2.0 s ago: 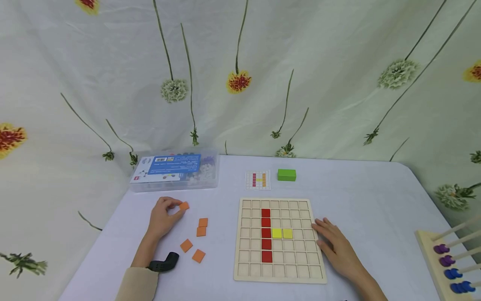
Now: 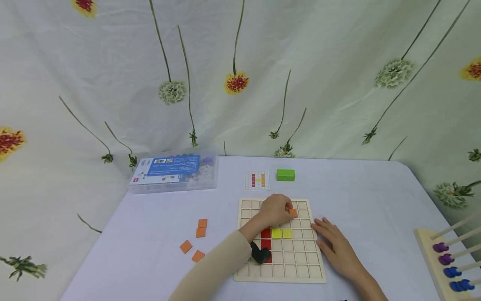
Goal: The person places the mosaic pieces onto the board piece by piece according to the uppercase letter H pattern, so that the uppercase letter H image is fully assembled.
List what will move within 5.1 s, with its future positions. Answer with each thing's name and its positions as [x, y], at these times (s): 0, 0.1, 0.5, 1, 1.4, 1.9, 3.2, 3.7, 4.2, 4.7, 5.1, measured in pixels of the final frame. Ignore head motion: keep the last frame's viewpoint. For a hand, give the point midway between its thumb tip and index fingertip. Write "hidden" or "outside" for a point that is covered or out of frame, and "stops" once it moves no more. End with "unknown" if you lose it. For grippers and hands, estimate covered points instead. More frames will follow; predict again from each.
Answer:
orange square mosaic tile: [186, 247] [186, 247] [186, 247] [186, 247] [186, 247] [186, 247] [185, 246] [184, 244] [186, 240] [233, 221] [284, 215]
left hand: [283, 213] [283, 213] [282, 209] [230, 205] [183, 225] [175, 240] [176, 247] [174, 246] [176, 241] [222, 222] [273, 215]

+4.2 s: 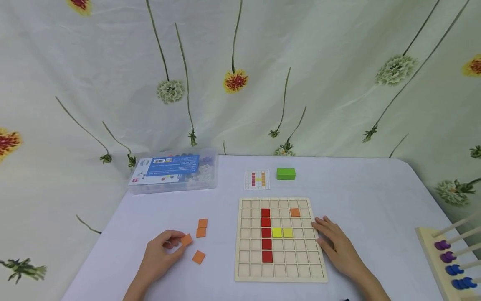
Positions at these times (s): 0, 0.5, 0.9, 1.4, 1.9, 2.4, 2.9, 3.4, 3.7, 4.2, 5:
orange square mosaic tile: [186, 240] [233, 221] [285, 214] [296, 221] stops
left hand: [176, 241] [223, 222] [273, 215] [286, 221] [284, 221] [240, 205] [184, 212] [188, 221] [189, 222] stops

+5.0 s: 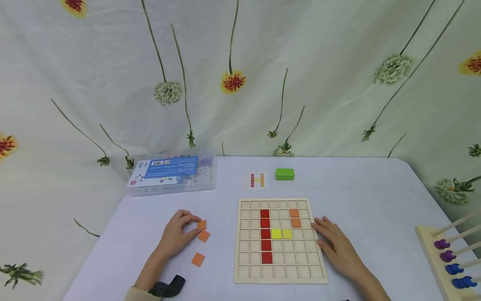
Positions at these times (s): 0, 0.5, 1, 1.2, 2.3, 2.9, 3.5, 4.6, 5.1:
orange square mosaic tile: [201, 225] [229, 213] [292, 222] [298, 229] [298, 233] stops
left hand: [192, 224] [219, 214] [281, 223] [286, 229] [260, 220] [192, 222] [197, 230] stops

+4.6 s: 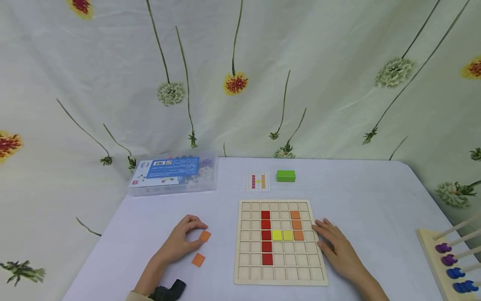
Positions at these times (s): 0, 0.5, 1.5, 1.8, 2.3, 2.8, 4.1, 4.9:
orange square mosaic tile: [205, 236] [206, 232] [293, 240] [299, 244] stops
left hand: [197, 234] [197, 231] [284, 240] [291, 245] [291, 246] [248, 232] [194, 251] [193, 253]

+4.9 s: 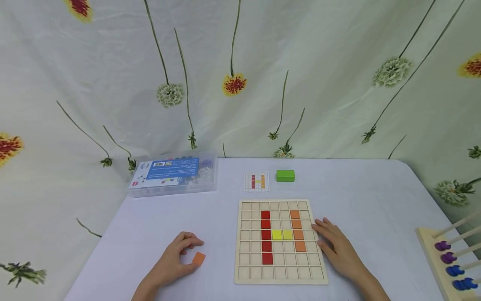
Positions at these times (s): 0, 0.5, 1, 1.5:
orange square mosaic tile: [198, 258] [199, 258] [199, 256] [206, 244]
left hand: [193, 253] [193, 255] [192, 255] [198, 245]

